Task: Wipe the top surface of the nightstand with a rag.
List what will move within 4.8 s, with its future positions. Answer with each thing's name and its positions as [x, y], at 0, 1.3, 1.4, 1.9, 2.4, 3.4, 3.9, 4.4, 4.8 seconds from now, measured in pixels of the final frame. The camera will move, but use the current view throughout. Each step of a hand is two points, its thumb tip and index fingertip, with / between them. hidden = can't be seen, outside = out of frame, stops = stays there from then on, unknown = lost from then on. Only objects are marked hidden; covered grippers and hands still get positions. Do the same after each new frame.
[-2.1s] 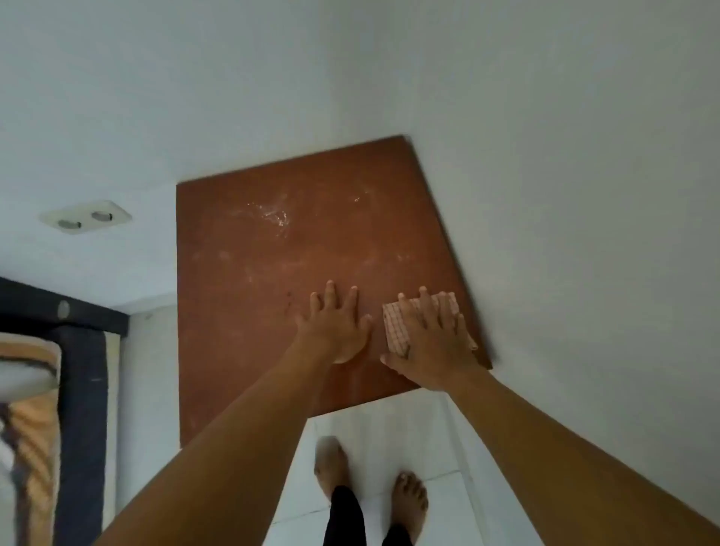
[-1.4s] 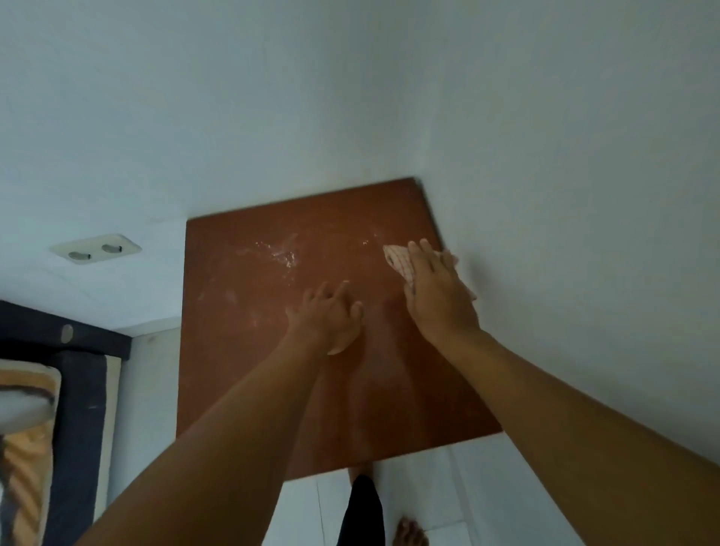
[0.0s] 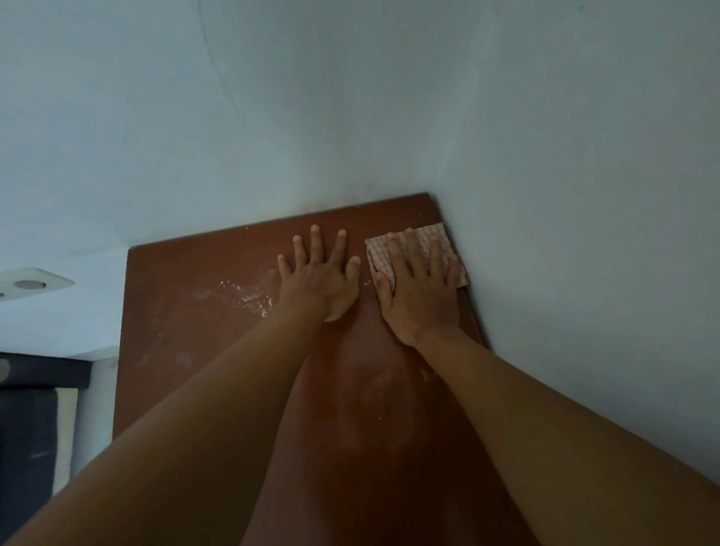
pink checkered rag: [414, 259] [491, 531] [496, 540] outside [417, 315] [366, 272] [402, 435] outside outside
left hand: [355, 259]/[341, 229] [390, 498]/[354, 435] [390, 499]/[354, 435] [390, 498]/[355, 433] [347, 347]/[319, 299] [332, 293]/[313, 263] [352, 451]/[326, 394] outside/[331, 528] outside
right hand: [381, 278]/[395, 239] outside/[477, 529] outside/[479, 537] outside [413, 360]/[409, 292] [333, 296]/[349, 253] [363, 472]/[378, 404] outside outside

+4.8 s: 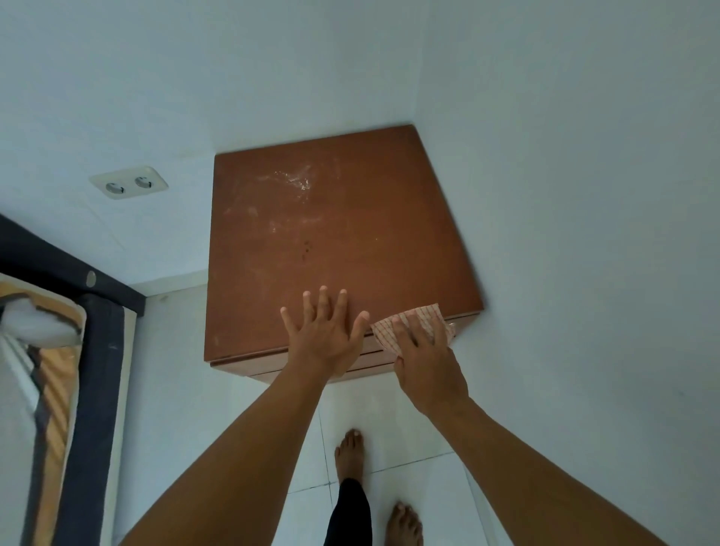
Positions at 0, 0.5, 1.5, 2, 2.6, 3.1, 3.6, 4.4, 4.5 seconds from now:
pink checkered rag: [412, 328] [408, 277] [313, 147] [314, 164] [335, 261] [357, 325] [324, 285] [268, 151] [268, 152]
left hand: [366, 313]/[343, 287] [353, 263]/[328, 239] [281, 168]/[272, 156] [284, 172]/[275, 165] [286, 262]/[275, 246] [283, 335]/[270, 313] [243, 272]/[230, 255] [236, 168]/[232, 158] [236, 172]/[232, 159]
right hand: [403, 381]/[404, 338] [400, 296]/[407, 268] [292, 158]/[302, 140] [292, 177]/[303, 157] [310, 282]/[322, 250] [353, 369]/[350, 333] [322, 312]/[320, 280] [250, 166]/[261, 145] [250, 167]/[261, 144]

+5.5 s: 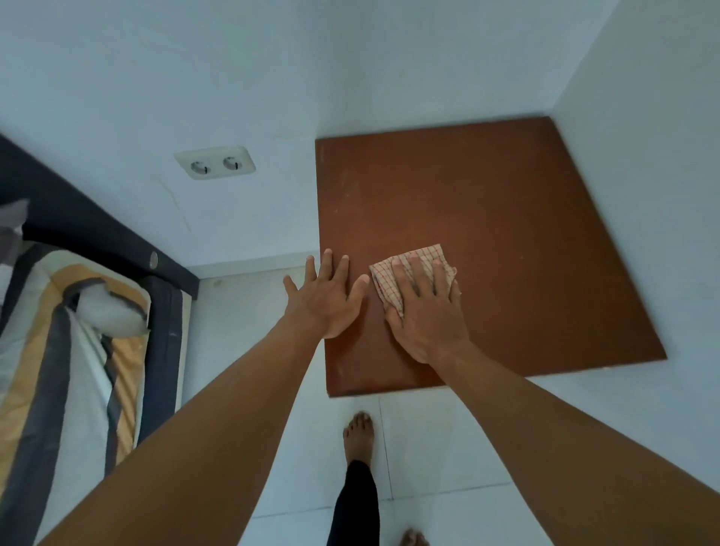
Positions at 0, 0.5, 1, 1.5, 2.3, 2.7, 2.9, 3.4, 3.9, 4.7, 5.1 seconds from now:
pink checkered rag: [412, 276] [436, 364] [446, 423] [360, 175] [342, 140] [345, 147] [344, 153] [345, 207] [356, 290] [392, 416] [377, 389]
left hand: [366, 277]/[345, 253] [380, 371]/[353, 334] [375, 344]/[348, 305] [325, 207]/[307, 192] [331, 133]/[325, 124] [358, 156]/[351, 132] [358, 163]/[352, 139] [362, 215]/[352, 189] [375, 299]/[364, 266] [389, 452]/[391, 408] [368, 412]/[366, 372]
right hand: [387, 303]/[398, 260] [420, 400]/[423, 356] [456, 455]/[446, 411] [356, 192]/[358, 164] [388, 159]/[390, 138] [390, 160]/[391, 136] [390, 161]/[392, 137] [393, 192]/[393, 166] [413, 277]/[412, 244] [434, 342]/[430, 301] [441, 344]/[437, 298]

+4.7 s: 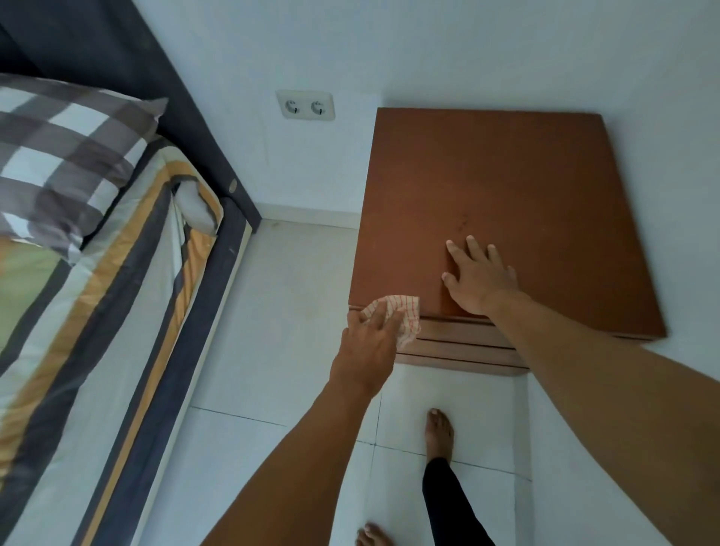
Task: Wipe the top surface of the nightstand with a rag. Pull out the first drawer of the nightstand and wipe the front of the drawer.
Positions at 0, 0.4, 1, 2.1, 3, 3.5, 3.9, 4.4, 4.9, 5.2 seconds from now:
pink checkered rag: [393, 315] [386, 281] [419, 187] [415, 169] [425, 167] [417, 202] [456, 267] [474, 353] [470, 344] [469, 334]
left hand: [383, 339]/[394, 311] [375, 295]/[381, 268] [417, 191]/[418, 178] [423, 178]/[426, 161] [422, 170]/[423, 161] [358, 231]/[361, 214] [347, 274]/[345, 249] [397, 345]/[383, 303] [390, 334]/[378, 292] [368, 325]/[348, 290]
right hand: [444, 272]/[451, 240] [450, 273]/[457, 239] [458, 210]/[468, 177] [459, 203]/[470, 171] [469, 169]/[477, 151] [393, 224]/[410, 200] [459, 283]/[465, 245] [485, 368]/[491, 321] [475, 357]/[493, 312] [472, 353]/[486, 308]

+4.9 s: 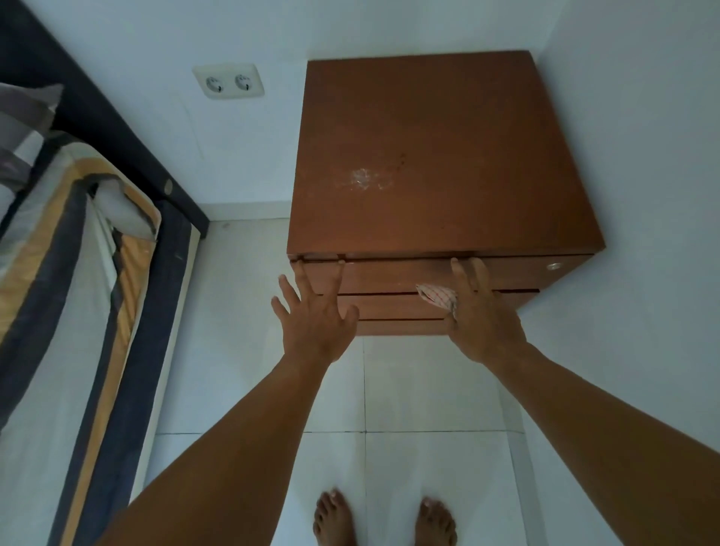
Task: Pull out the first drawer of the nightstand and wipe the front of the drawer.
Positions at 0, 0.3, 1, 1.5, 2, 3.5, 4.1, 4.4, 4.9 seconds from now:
wooden drawer with a keyhole: [436, 275] [436, 275] [436, 275] [436, 275] [438, 273] [446, 288] stops
left hand: [354, 300]/[334, 258] [329, 296]/[302, 262] [325, 284]/[289, 268] [336, 266]/[284, 257] [328, 258]/[287, 261] [327, 254]/[291, 272] [316, 282]/[293, 276] [322, 258]/[292, 278] [319, 251]/[289, 275]

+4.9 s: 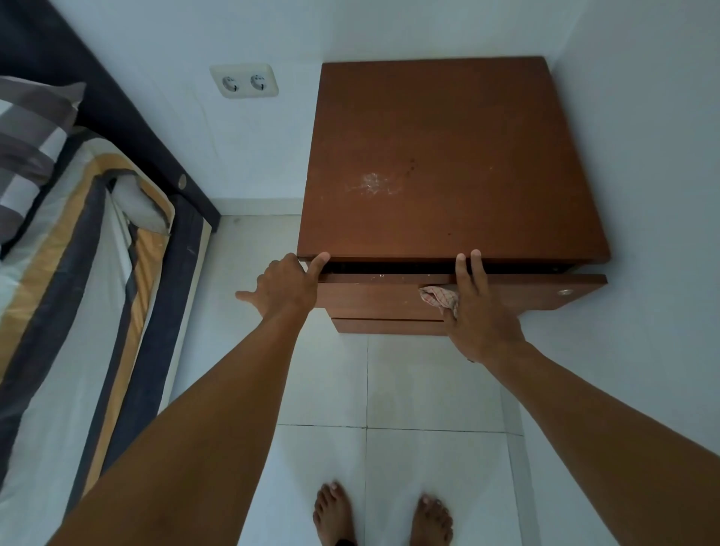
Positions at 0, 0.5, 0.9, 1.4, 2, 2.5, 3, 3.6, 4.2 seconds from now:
pink checkered rag: [441, 298] [442, 299] [322, 276] [370, 285] [577, 282] [445, 280] [391, 281] [579, 282] [364, 302]
left hand: [326, 253]/[297, 274] [316, 267]/[301, 281] [300, 312]/[303, 277] [322, 306]/[305, 276] [351, 305]/[322, 271] [337, 311]/[321, 272] [334, 312]/[324, 276] [344, 314]/[323, 276] [344, 328]/[327, 278]
right hand: [445, 305]/[465, 254] [448, 304]/[463, 254] [338, 297]/[326, 259] [377, 313]/[377, 267] [596, 311]/[596, 278] [463, 304]/[458, 262] [368, 305]/[377, 274] [576, 301]/[589, 278] [326, 323]/[334, 299]

